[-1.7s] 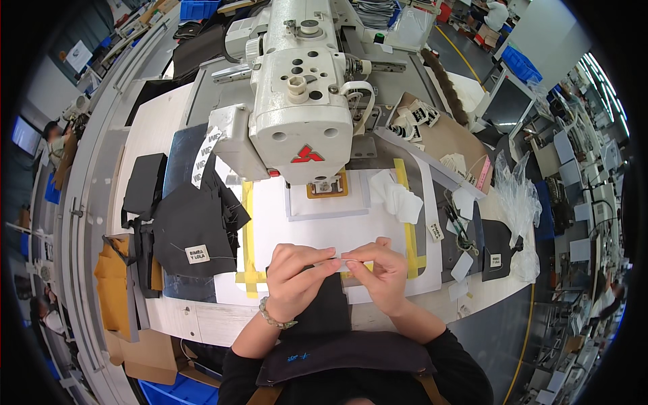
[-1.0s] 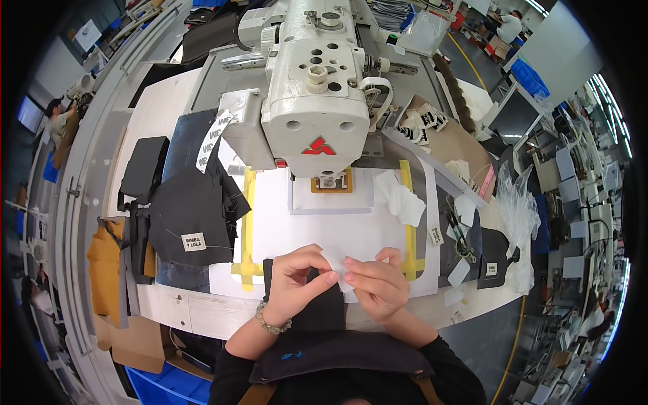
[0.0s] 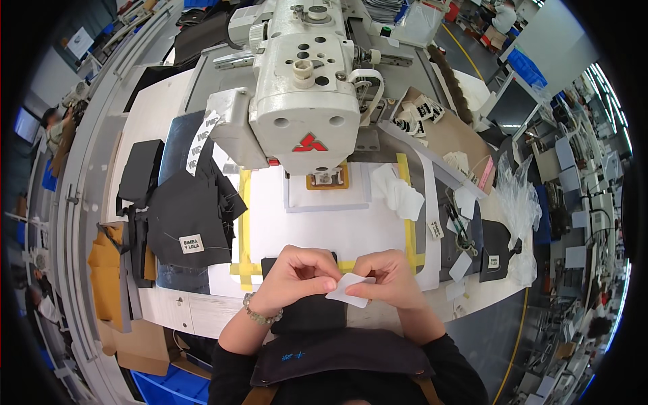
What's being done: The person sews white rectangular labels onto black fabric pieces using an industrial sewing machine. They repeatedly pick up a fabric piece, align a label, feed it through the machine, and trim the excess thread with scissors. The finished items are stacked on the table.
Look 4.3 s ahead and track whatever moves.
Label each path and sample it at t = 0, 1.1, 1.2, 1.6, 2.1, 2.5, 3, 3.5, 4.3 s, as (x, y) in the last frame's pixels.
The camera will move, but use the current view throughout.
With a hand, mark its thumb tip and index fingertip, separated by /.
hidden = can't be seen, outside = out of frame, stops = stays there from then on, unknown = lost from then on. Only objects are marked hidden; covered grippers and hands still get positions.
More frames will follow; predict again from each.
white backing paper: (350, 290) (353, 295) (353, 295) (348, 296) (350, 285) (423, 216) (412, 204) hidden hidden
left hand: (334, 284)/(338, 282) (340, 282)/(341, 277) (339, 281)/(341, 276) (335, 277)/(339, 275) (325, 276)/(338, 274) (317, 246)/(315, 250) (314, 210)/(317, 202) (319, 216)/(325, 200) (339, 221)/(335, 186)
right hand: (347, 291)/(349, 289) (343, 293)/(339, 276) (342, 293)/(339, 275) (340, 296)/(335, 274) (342, 265)/(338, 264) (424, 206)/(425, 205) (353, 217)/(352, 194) (338, 227)/(334, 204) (341, 217)/(336, 199)

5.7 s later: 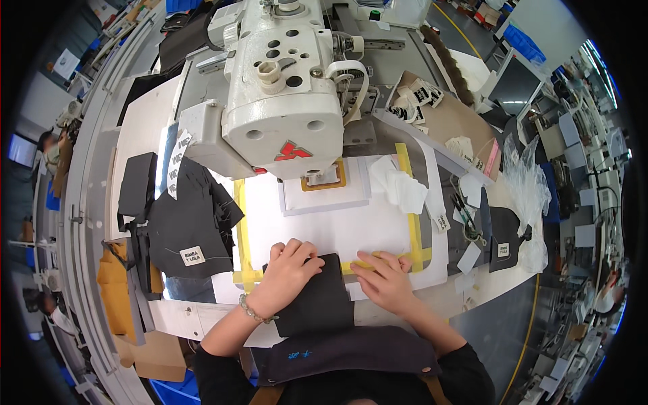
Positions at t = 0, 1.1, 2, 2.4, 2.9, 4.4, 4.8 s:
black fabric piece: (315, 296) (362, 232) (359, 191) (327, 189) (319, 188) stops
left hand: (318, 274)/(320, 267) (363, 280)/(368, 258) (326, 220)/(335, 210) (301, 212)/(307, 200) (300, 213)/(293, 197) (293, 216)/(290, 211) (293, 216)/(288, 214)
right hand: (362, 279)/(355, 267) (384, 249)/(390, 214) (379, 195)/(387, 159) (354, 210)/(362, 165) (352, 210)/(347, 198) (360, 207)/(357, 195) (359, 193)/(356, 178)

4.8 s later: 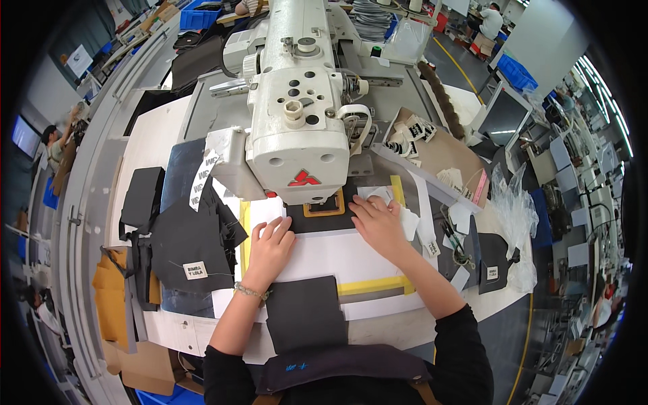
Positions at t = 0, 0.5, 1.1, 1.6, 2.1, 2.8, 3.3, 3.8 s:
left hand: (293, 240)/(289, 238) (292, 239)/(289, 237) (289, 244)/(301, 230) (291, 244)/(300, 231) (292, 244)/(301, 231) (288, 247)/(296, 230) (288, 244)/(287, 236) (288, 241)/(287, 241)
right hand: (356, 220)/(354, 207) (359, 223)/(355, 210) (352, 236)/(351, 216) (350, 225)/(351, 201) (358, 247)/(355, 228) (365, 248)/(361, 224) (367, 249)/(362, 225) (367, 250)/(362, 238)

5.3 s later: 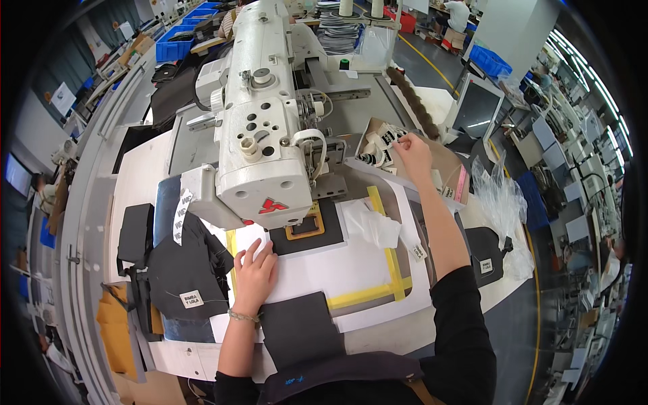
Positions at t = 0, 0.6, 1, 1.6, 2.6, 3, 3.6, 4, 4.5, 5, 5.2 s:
white BIMBA Y LOLA label: (399, 145) (406, 146) (335, 252) (329, 268) (302, 227) stops
white BIMBA Y LOLA label: hidden hidden (336, 267) (321, 286) (305, 283) stops
left hand: (273, 263)/(273, 258) (274, 263)/(274, 258) (323, 292)/(317, 276) (322, 290)/(317, 287) (296, 248)/(300, 240) (295, 247)/(299, 238) (298, 253)/(294, 228) (300, 252)/(283, 224) stops
right hand: (393, 145)/(401, 142) (406, 144)/(410, 144) (354, 265)/(356, 262) (347, 272)/(334, 254) (314, 236)/(311, 233) (314, 234)/(310, 230) (318, 251)/(307, 231) (314, 247)/(300, 229) (319, 242)/(307, 228) stops

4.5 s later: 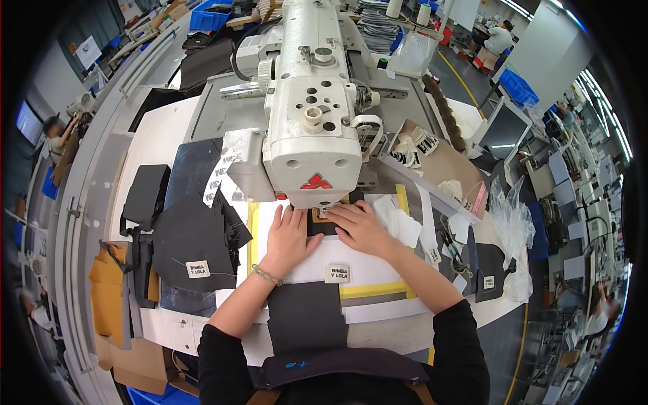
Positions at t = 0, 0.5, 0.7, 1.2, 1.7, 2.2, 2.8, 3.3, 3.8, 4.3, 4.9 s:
white BIMBA Y LOLA label: (324, 214) (324, 214) (324, 215) (324, 215) hidden hidden (309, 215) (312, 214) stops
left hand: (319, 236)/(303, 206) (320, 237)/(303, 208) (319, 238)/(303, 208) (322, 244)/(303, 208) (317, 231)/(301, 199) (317, 232)/(299, 203) (290, 235)/(285, 214) (299, 229)/(306, 218) (299, 231)/(311, 222) (296, 227)/(299, 221) (306, 225)/(316, 217)
right hand: (338, 231)/(329, 215) (340, 232)/(328, 216) (340, 231)/(327, 216) (340, 232)/(327, 218) (337, 221)/(325, 204) (343, 223)/(334, 210) (329, 240)/(320, 229) (329, 239)/(324, 231) stops

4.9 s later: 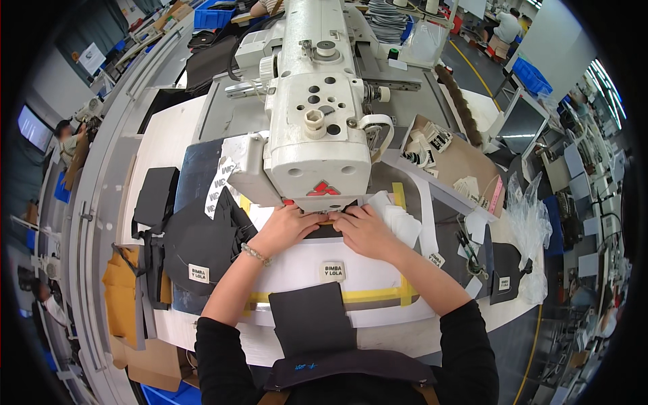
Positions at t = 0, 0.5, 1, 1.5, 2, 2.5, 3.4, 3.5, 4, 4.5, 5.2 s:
black fabric piece: (324, 231) (324, 231) (324, 231) (324, 231) (342, 230) (342, 230) (313, 270) (308, 268) (311, 271) (310, 289) (300, 303)
white BIMBA Y LOLA label: (326, 218) (324, 217) (329, 215) (333, 212) (338, 210) (338, 210) (313, 271) (306, 269) (310, 271) (320, 282) (316, 296)
black thread scissors: (467, 243) (467, 243) (467, 243) (467, 243) (467, 243) (467, 243) (467, 243) (467, 243) (468, 243) (406, 250) (335, 237)
left hand: (317, 226)/(327, 217) (315, 228)/(325, 219) (308, 217)/(311, 208) (308, 219)/(311, 211) (302, 236)/(306, 217) (310, 234)/(316, 227) (288, 295)/(289, 294) (279, 288)/(278, 290) (288, 287)/(289, 285) (304, 311)/(313, 306) (304, 320)/(314, 316)
right hand: (345, 235)/(338, 227) (344, 238)/(336, 228) (349, 226)/(348, 223) (349, 225)/(349, 224) (375, 230)/(373, 232) (377, 227)/(372, 221) (391, 264)/(390, 257) (441, 233)/(446, 223) (468, 246)/(472, 241) (404, 257)/(403, 246) (346, 242)/(331, 233)

